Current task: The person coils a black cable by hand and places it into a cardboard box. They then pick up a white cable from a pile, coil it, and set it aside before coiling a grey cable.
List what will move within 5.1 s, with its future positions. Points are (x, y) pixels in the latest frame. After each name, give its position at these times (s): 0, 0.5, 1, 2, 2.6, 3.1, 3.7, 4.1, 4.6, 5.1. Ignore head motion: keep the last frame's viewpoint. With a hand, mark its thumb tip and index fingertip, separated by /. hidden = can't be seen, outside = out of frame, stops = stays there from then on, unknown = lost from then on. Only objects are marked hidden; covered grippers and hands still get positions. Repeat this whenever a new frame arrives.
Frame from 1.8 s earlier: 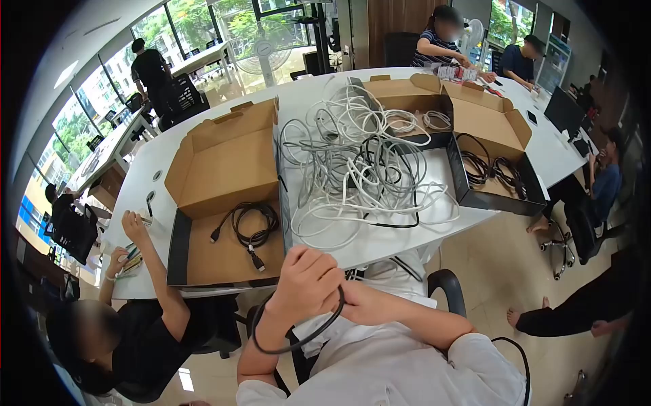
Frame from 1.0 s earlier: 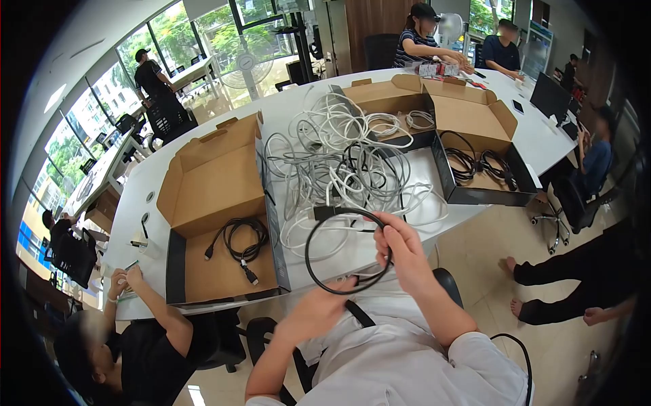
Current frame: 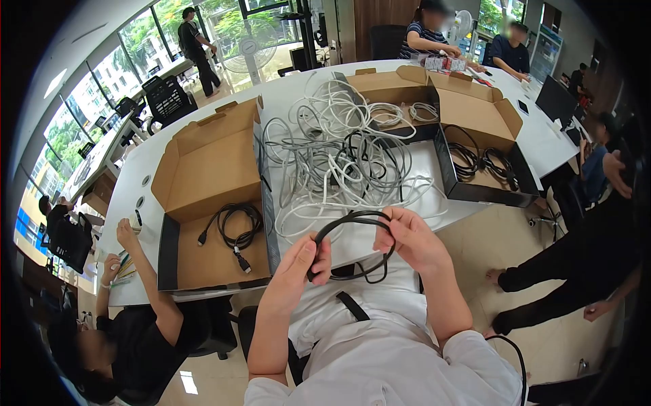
black cable: (352, 242) (363, 219) (392, 229) (325, 246) (346, 265) (349, 295) (346, 239) (279, 217) (332, 230) (345, 240)
left hand: (311, 240)/(327, 255) (328, 242)/(366, 226) (344, 241)/(364, 273) (263, 249)/(277, 260) (327, 257)/(318, 268) (350, 270)/(336, 273) (307, 248)/(310, 260) (244, 225)/(251, 244) (316, 249)/(316, 257) (330, 255)/(330, 258)
right hand: (391, 221)/(384, 228) (411, 190)/(390, 187) (440, 199)/(433, 212) (393, 235)/(355, 244) (376, 255)/(365, 244) (358, 339)/(344, 319) (399, 251)/(396, 203) (392, 281)/(363, 254) (359, 242)/(362, 242) (352, 241)/(360, 239)

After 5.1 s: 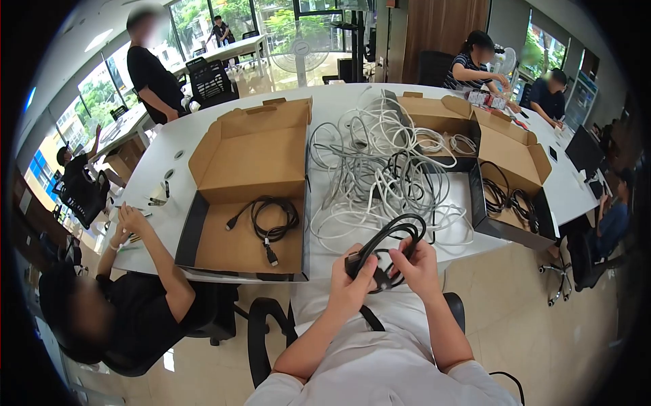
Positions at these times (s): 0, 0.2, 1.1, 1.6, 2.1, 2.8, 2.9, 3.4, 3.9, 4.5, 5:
black cable: (387, 250) (397, 259) (382, 251) (371, 274) (352, 261) (352, 257) (348, 259) (348, 259) (356, 257) (318, 253) (222, 227)
left hand: (375, 260)/(372, 264) (400, 271)/(389, 273) (337, 246)/(344, 267) (351, 262)/(349, 268) (338, 271)/(340, 273) (323, 270)/(347, 260) (315, 267)/(345, 259) (305, 265)/(332, 255) (323, 265)/(341, 256) (279, 267)/(298, 251) (223, 241)/(216, 221)
right hand: (391, 253)/(398, 252) (391, 240)/(398, 240) (447, 220)/(440, 211) (416, 288)/(408, 284) (386, 242)/(389, 215) (371, 234)/(373, 222) (367, 235)/(370, 224) (363, 253)/(369, 230) (361, 243)/(373, 225) (334, 254)/(334, 225) (338, 262)/(342, 215)

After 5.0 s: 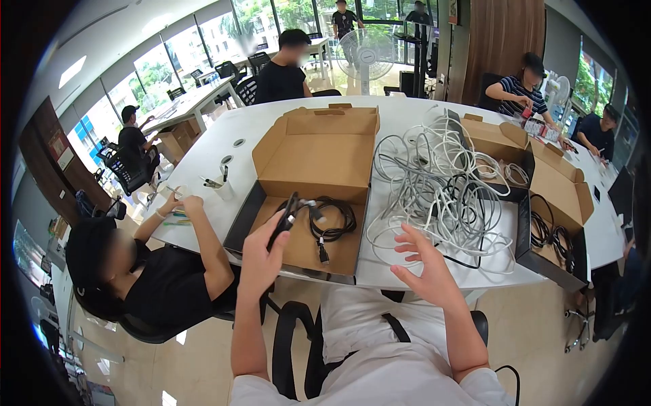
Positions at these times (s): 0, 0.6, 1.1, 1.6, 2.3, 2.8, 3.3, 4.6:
black cable: (286, 219) (274, 213) (275, 219) stops
left hand: (287, 232)/(282, 212) (291, 222)/(285, 206) (368, 235)/(362, 206) (426, 261)/(426, 235) (419, 265)/(423, 234) (429, 261)/(439, 231) (424, 261)/(439, 236) (410, 282)/(443, 268)
right hand: (395, 271)/(406, 226) (390, 277)/(387, 248) (435, 275)/(429, 250) (511, 258)/(506, 257) (430, 311)/(427, 313) (429, 308)/(428, 312) (418, 297)/(418, 300) (415, 292)/(413, 290)

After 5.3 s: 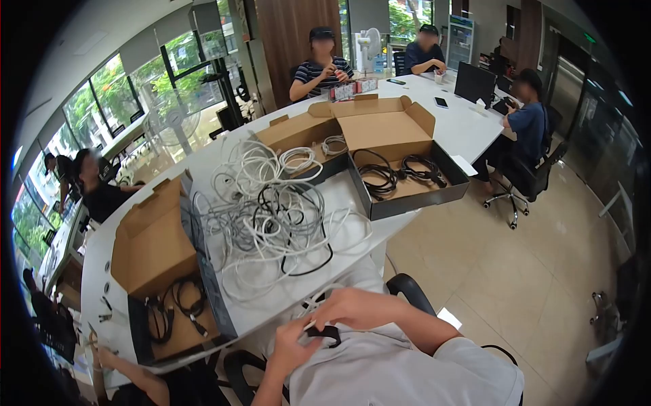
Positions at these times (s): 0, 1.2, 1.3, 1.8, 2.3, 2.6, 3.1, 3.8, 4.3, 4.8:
white cable: (270, 249) (293, 247) (294, 247) (311, 269) (365, 253) (360, 263) (348, 269) (267, 254) (268, 268) (271, 277)
left hand: (322, 334)/(314, 316) (280, 268)/(282, 262) (279, 266)/(281, 261) (251, 291)/(254, 284) (245, 303)/(252, 294) (313, 317)/(295, 283) (292, 309)/(298, 302) (213, 306)/(214, 289) (212, 306)/(212, 288) (240, 322)/(260, 308)
right hand: (333, 325)/(324, 328) (336, 315)/(328, 281) (338, 308)/(330, 290) (432, 230)/(418, 245) (471, 217)/(460, 226) (429, 236)/(410, 243) (463, 219)/(449, 222) (362, 205)/(371, 191) (297, 325)/(293, 327) (302, 319)/(301, 312)

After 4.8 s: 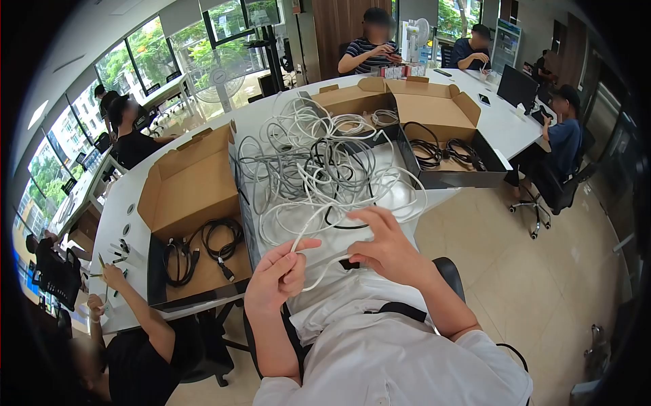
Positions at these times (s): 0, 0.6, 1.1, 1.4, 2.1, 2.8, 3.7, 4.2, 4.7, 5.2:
white cable: (315, 225) (323, 211) (371, 220) (397, 243) (384, 234) (330, 261) (358, 238) (401, 247) (377, 195) (384, 218)
left hand: (292, 253)/(314, 242) (280, 215)/(293, 198) (359, 231)/(367, 213) (361, 253)/(378, 238) (370, 234)/(373, 217) (328, 243)/(329, 239) (350, 235)/(352, 252) (383, 230)/(384, 254) (320, 196)/(333, 221) (352, 221)/(363, 244)
right hand: (355, 260)/(355, 252) (374, 211)/(370, 210) (394, 205)/(394, 205) (400, 197)/(405, 178) (382, 202)/(392, 181) (358, 233)/(338, 222) (363, 233)/(349, 227) (404, 236)/(392, 216) (387, 266)/(361, 266) (432, 197)/(396, 199)

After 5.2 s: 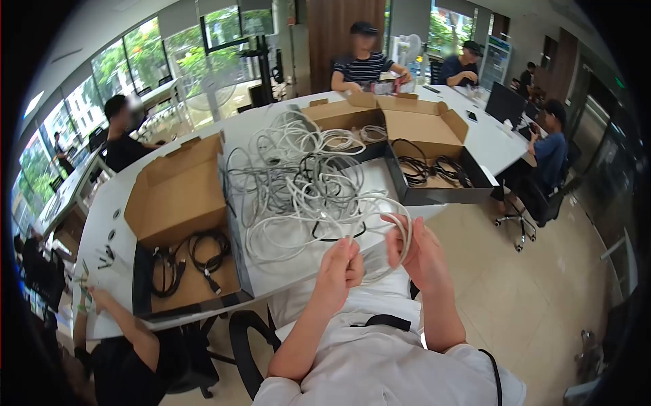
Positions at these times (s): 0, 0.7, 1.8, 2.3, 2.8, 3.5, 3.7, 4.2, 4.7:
white cable: (374, 235) (376, 255) (363, 240) (326, 224) (348, 236) (348, 250) (365, 239) (326, 227) (334, 241)
left hand: (343, 238)/(353, 261) (366, 248)/(357, 237) (345, 244)/(351, 263) (287, 229)/(299, 246) (318, 231)/(327, 249) (328, 259)/(326, 277) (329, 253)/(333, 273) (272, 246)/(286, 264) (312, 243)/(320, 255)
right hand: (421, 215)/(386, 216) (401, 270)/(382, 272) (389, 239)/(382, 225) (385, 228)/(370, 212) (392, 214)/(383, 209) (374, 190)/(364, 186) (375, 188)/(368, 184) (391, 169)/(384, 163) (378, 180)/(375, 167)

